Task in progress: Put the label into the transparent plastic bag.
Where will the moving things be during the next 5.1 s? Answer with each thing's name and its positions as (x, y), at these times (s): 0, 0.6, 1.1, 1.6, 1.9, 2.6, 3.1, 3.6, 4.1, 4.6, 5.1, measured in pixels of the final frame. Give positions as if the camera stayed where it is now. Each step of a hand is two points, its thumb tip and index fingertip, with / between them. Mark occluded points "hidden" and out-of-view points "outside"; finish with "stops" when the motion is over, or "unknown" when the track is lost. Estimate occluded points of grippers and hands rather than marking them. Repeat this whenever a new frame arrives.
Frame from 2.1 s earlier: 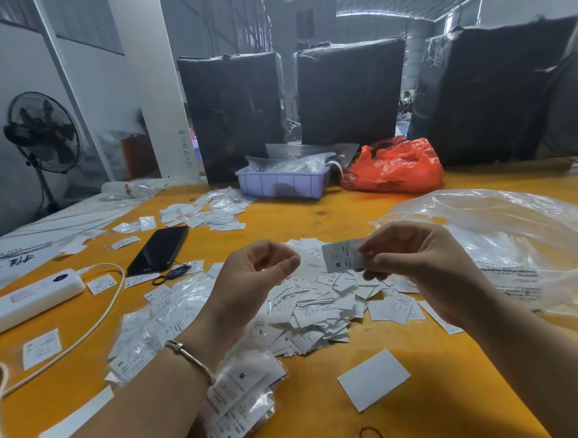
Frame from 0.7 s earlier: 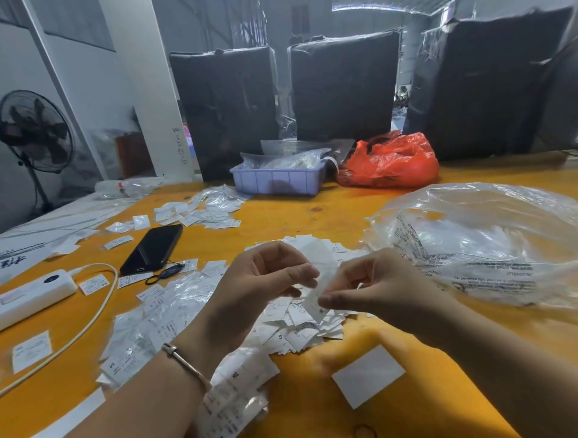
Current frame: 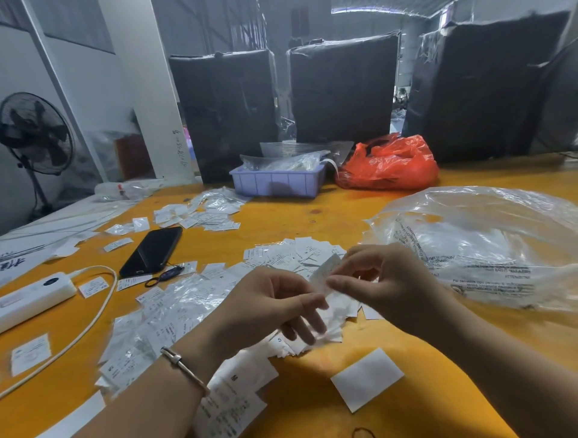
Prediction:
white size M label: (327, 272) (344, 242) (341, 247) (340, 262) (341, 269) (321, 291) (308, 306) (317, 293) (313, 308) hidden hidden
small transparent plastic bag: (329, 312) (327, 287) (327, 290) (327, 292) (325, 295) (315, 300) (308, 305) (317, 291) (314, 304) hidden hidden
left hand: (325, 295)/(325, 308) (315, 274)/(319, 285) (316, 279)/(318, 288) (317, 280)/(317, 287) (316, 276)/(318, 287) (319, 284)/(319, 292) (319, 285)/(318, 291) (316, 279)/(320, 275) (321, 286)/(325, 261) (271, 269)/(269, 280) (244, 288)/(243, 293)
right hand: (326, 280)/(326, 283) (356, 243)/(353, 215) (352, 248)/(346, 222) (348, 257)/(334, 234) (353, 259)/(348, 255) (333, 288)/(328, 273) (327, 285)/(319, 281) (345, 275)/(331, 257) (342, 277)/(330, 258) (341, 278)/(336, 241) (328, 305)/(322, 268)

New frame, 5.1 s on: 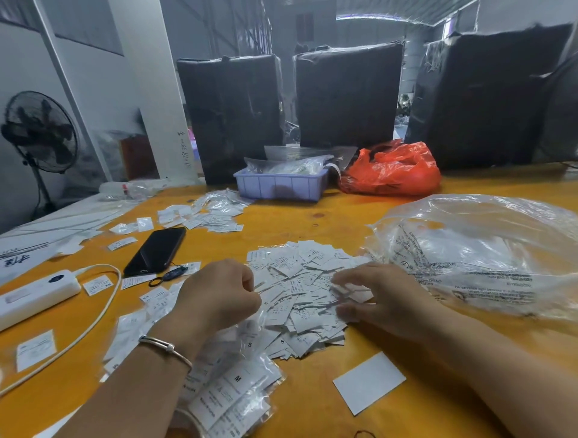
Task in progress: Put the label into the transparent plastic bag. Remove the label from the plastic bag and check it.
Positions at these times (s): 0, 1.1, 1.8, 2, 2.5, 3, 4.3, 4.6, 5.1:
white size S label: hidden hidden (309, 300) (309, 301) (311, 302) (310, 300) (342, 308) (342, 299) (353, 254)
small transparent plastic bag: hidden hidden hidden hidden hidden hidden (322, 292) (321, 278) (315, 270)
left hand: (248, 290)/(247, 294) (328, 303)/(326, 284) (292, 283)/(317, 278) (291, 287)/(319, 283) (308, 294)/(318, 281) (304, 291)/(320, 280) (327, 285)/(325, 287) (330, 287)/(325, 287) (325, 285)/(315, 284)
right hand: (330, 308)/(325, 272) (324, 302)/(326, 281) (434, 257)/(432, 259) (443, 254)/(434, 255) (444, 247)/(436, 250) (440, 246)/(429, 255) (329, 293)/(322, 304) (332, 293)/(329, 296) (366, 254)/(344, 235)

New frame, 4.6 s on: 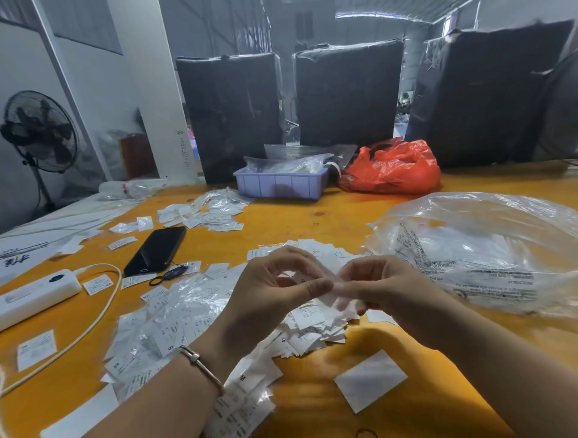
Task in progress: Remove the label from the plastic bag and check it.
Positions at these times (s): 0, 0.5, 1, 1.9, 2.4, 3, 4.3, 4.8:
white size S label: (343, 298) (354, 253) (354, 246) (339, 258) (336, 260) (342, 257) (327, 314) (344, 301)
small transparent plastic bag: (322, 276) (316, 269) (318, 279) (320, 288) (322, 290) (323, 288) (327, 312) (343, 298)
left hand: (331, 286)/(326, 285) (326, 284)/(316, 283) (332, 288)/(319, 289) (336, 297)/(326, 292) (337, 301)/(327, 294) (337, 298)/(326, 294) (326, 294)/(330, 294) (325, 285)/(329, 272)
right hand: (333, 291)/(330, 295) (367, 252)/(344, 233) (366, 251)/(363, 245) (354, 251)/(345, 249) (351, 255)/(340, 251) (355, 251)/(348, 249) (329, 299)/(321, 294) (336, 281)/(336, 259)

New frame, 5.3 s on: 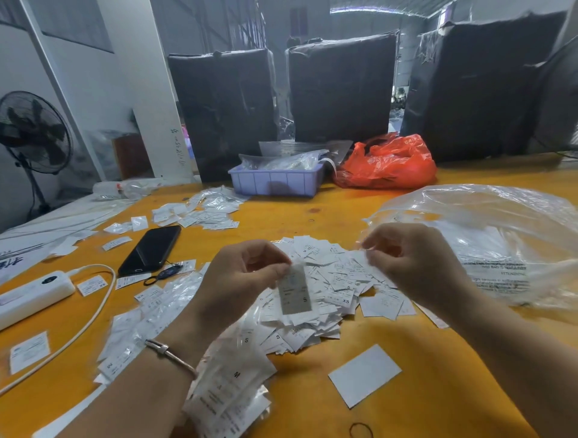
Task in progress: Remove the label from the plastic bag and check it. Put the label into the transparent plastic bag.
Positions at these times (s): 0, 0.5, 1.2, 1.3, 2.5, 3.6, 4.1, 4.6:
white size S label: (294, 290) (241, 331) (241, 331) hidden hidden hidden hidden hidden
small transparent plastic bag: (294, 287) (242, 328) (242, 328) hidden hidden hidden hidden hidden
white size XS label: hidden hidden hidden hidden hidden (349, 277) (331, 255) (328, 258)
small transparent plastic bag: hidden hidden hidden hidden (326, 278) (302, 266) (321, 287) (331, 302)
left hand: (288, 267)/(291, 269) (244, 278)/(240, 289) (264, 282)/(278, 286) (272, 286)/(288, 290) (330, 301)/(326, 296) (287, 263)/(289, 263) (316, 276)/(312, 277) (322, 278)/(323, 281)
right hand: (365, 249)/(360, 245) (423, 259)/(431, 239) (441, 250)/(433, 252) (442, 247)/(434, 251) (335, 265)/(333, 261) (349, 282)/(338, 276) (337, 265)/(326, 257) (329, 265)/(328, 266)

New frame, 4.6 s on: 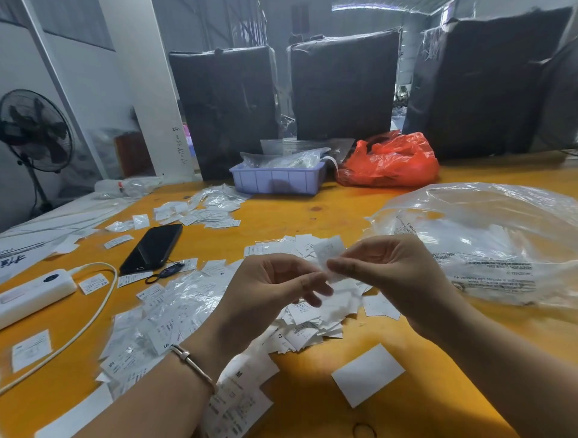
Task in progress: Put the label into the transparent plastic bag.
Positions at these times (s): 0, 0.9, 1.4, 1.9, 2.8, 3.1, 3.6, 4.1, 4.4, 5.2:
white size XS label: (331, 256) (341, 237) (339, 252) (336, 278) (326, 298) (327, 304) (246, 328) (246, 328) hidden hidden
small transparent plastic bag: (334, 301) (333, 306) (331, 305) (331, 307) (326, 294) (327, 300) (246, 325) (246, 325) hidden hidden
left hand: (325, 277)/(325, 280) (331, 290)/(330, 292) (328, 285)/(327, 289) (333, 292)/(333, 291) (324, 283)/(324, 261) (311, 283)/(322, 283) (222, 281)/(238, 281) (236, 279)/(254, 275) (277, 282)/(295, 281) (305, 271)/(300, 245)
right hand: (332, 263)/(331, 265) (342, 248)/(334, 228) (345, 259)/(330, 210) (337, 274)/(319, 253) (344, 270)/(332, 256) (336, 267)/(331, 249) (443, 255)/(437, 235) (439, 240)/(435, 246) (417, 226)/(422, 221) (355, 283)/(343, 266)

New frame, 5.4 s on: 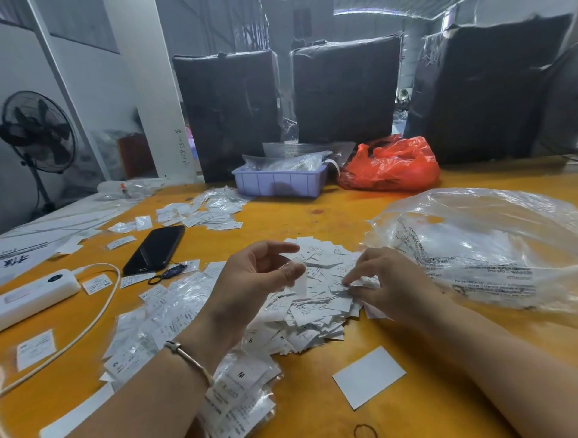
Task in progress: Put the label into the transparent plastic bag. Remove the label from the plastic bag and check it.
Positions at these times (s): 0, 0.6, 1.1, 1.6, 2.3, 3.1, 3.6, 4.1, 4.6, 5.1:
white size M label: hidden (354, 288) (348, 274) (348, 258) (343, 240) (345, 232) (338, 244) (340, 262) (330, 281) (319, 299)
small transparent plastic bag: (294, 281) (305, 261) (308, 256) (305, 259) (326, 285) (330, 283) (331, 282) (329, 290) (323, 297) (319, 299)
left hand: (304, 268)/(300, 248) (299, 273)/(304, 266) (294, 276)/(296, 264) (306, 261)/(301, 264) (327, 293)/(326, 278) (327, 288)/(328, 276) (328, 290)/(329, 277) (326, 288)/(328, 282) (327, 289)/(331, 284) (321, 286)/(328, 282)
right hand: (340, 288)/(337, 278) (337, 301)/(336, 282) (348, 269)/(346, 276) (354, 259)/(356, 242) (352, 250)/(349, 240) (352, 246)/(348, 240) (352, 248)/(339, 243) (346, 262)/(347, 262) (338, 287)/(336, 287) (335, 278)/(322, 275)

